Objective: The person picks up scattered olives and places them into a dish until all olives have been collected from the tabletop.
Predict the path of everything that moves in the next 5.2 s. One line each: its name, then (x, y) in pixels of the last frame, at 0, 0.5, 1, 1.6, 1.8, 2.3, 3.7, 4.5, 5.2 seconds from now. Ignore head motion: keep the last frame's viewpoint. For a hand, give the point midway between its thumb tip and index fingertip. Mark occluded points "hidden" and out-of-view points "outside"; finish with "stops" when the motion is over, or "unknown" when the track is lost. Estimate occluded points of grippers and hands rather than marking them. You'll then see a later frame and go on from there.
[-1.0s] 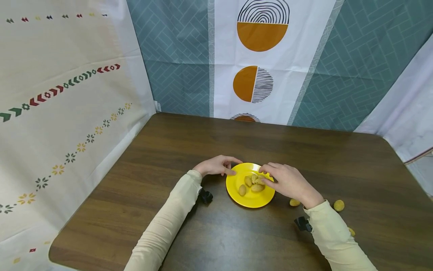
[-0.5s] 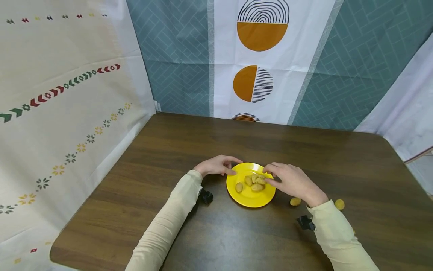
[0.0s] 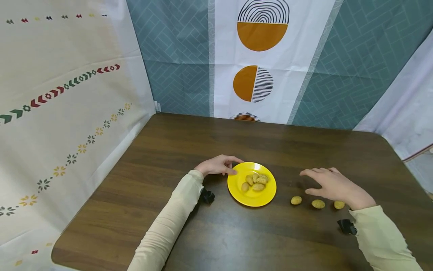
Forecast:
yellow-green olive: (339, 205) (340, 204) (340, 200) (317, 186) (306, 182) (278, 176) hidden hidden hidden
right hand: (302, 185) (333, 204) (334, 208) (313, 192) (302, 187) (276, 180) (266, 182) (311, 201) (320, 211)

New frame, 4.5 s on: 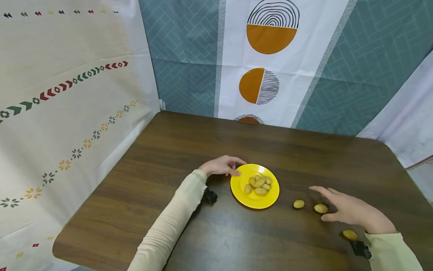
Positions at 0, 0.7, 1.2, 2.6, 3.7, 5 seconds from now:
yellow-green olive: (321, 209) (321, 209) (313, 205) (273, 183) hidden hidden
yellow-green olive: (298, 204) (298, 204) (298, 204) (298, 204) (298, 204) (270, 179)
right hand: (313, 205) (322, 216) (315, 212) (267, 189) (294, 194) (272, 185)

